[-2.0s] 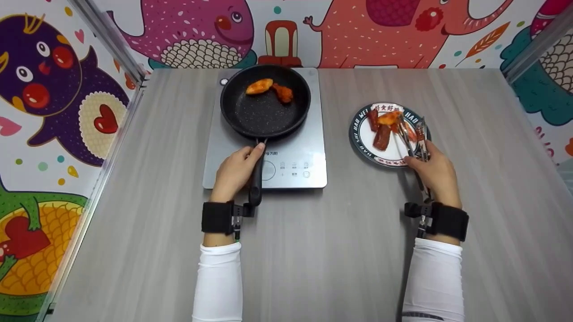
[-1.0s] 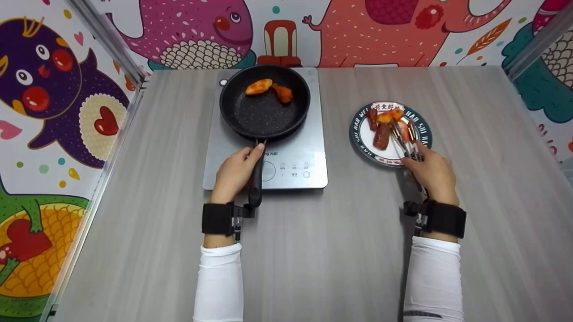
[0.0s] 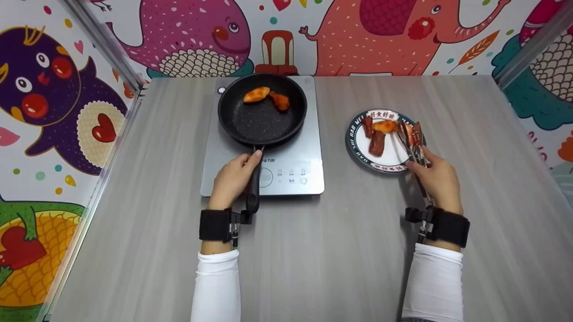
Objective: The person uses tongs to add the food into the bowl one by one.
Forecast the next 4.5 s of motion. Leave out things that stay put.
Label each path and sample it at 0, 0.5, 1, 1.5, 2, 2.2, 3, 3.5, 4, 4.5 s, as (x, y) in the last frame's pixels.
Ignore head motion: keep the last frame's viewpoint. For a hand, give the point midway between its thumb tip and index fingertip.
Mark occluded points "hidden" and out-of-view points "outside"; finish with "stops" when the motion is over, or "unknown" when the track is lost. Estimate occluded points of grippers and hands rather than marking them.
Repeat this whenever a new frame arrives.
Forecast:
metal tongs: (415, 150) (407, 143) (390, 136) (375, 134) (331, 137) (317, 142) (309, 145) (304, 141) (297, 130) (291, 126)
orange shrimp: (410, 133) (402, 119) (384, 112) (364, 108) (318, 112) (302, 116) (293, 120) (288, 116) (279, 108) (258, 125)
right hand: (417, 156) (408, 147) (392, 143) (375, 142) (336, 149) (323, 154) (315, 157) (311, 152) (302, 142) (298, 137)

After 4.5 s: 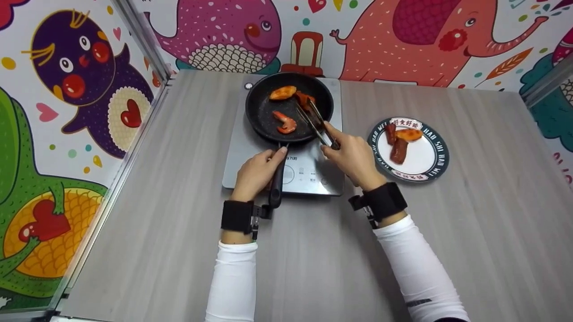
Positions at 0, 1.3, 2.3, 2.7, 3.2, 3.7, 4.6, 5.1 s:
metal tongs: (318, 126) (306, 125) (308, 114) (309, 112) (311, 107) (324, 98) (363, 131) (361, 142)
orange shrimp: (286, 123) (283, 123) (290, 112) (295, 111) stops
right hand: (323, 137) (314, 134) (312, 121) (318, 119) (322, 119) (335, 115) (369, 145) (365, 156)

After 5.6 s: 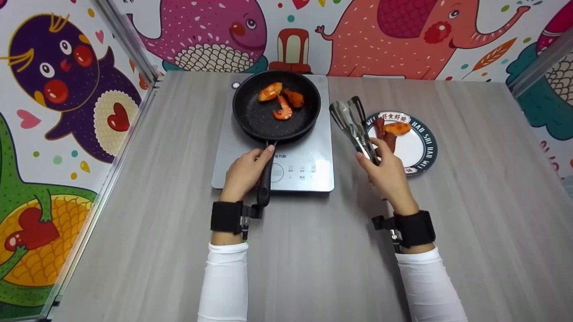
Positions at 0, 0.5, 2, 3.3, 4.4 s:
metal tongs: (359, 135) (366, 145) (389, 140) (383, 150) (381, 141)
small dark red meat strip: (380, 127) (380, 127) (380, 127) (375, 132) (361, 122)
right hand: (363, 150) (372, 158) (393, 152) (388, 159) (381, 148)

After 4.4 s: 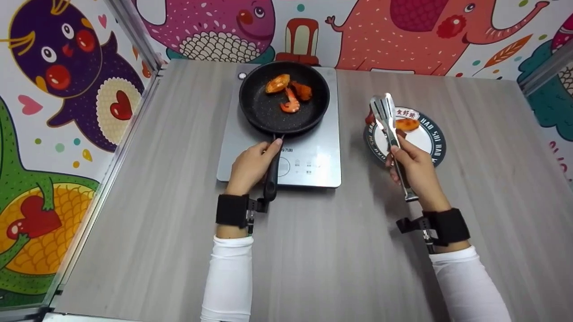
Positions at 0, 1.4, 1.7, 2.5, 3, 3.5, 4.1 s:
metal tongs: (391, 137) (309, 102) (290, 105) (289, 104) (295, 102) (313, 99) (329, 122)
small dark red meat strip: (372, 117) (282, 96) (266, 100) (271, 102) (275, 102) stops
right hand: (391, 145) (305, 109) (287, 114) (290, 119) (296, 116) (314, 107) (331, 128)

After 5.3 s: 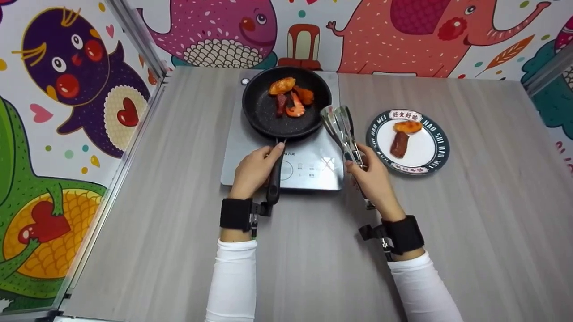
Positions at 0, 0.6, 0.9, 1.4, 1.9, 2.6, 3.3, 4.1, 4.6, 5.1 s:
metal tongs: (348, 145) (352, 142) (357, 143) (371, 141) (392, 140) (423, 150) (419, 157) (410, 157) (410, 154) (411, 152)
brown pork rib piece: (399, 144) (399, 144) (399, 144) (399, 144) (399, 144) (399, 144) (399, 144) (393, 142) (391, 133) (392, 130)
right hand: (351, 156) (357, 158) (363, 158) (376, 157) (398, 153) (431, 160) (427, 166) (416, 168) stops

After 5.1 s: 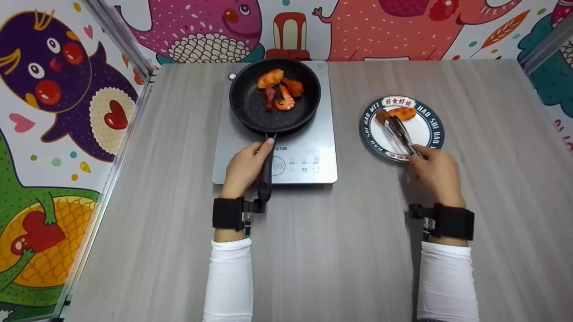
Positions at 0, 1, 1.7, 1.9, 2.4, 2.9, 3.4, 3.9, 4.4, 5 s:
metal tongs: (405, 140) (400, 126) (365, 116) (348, 112) (310, 95) (288, 94) (283, 91) (275, 94) (277, 87) (271, 80)
brown pork rib piece: (384, 118) (377, 98) (333, 87) (310, 89) (269, 92) (255, 105) (243, 101) (244, 97) (250, 108) (252, 105)
right hand: (412, 153) (407, 143) (372, 131) (356, 126) (320, 107) (299, 102) (289, 97) (285, 99) (285, 88) (282, 84)

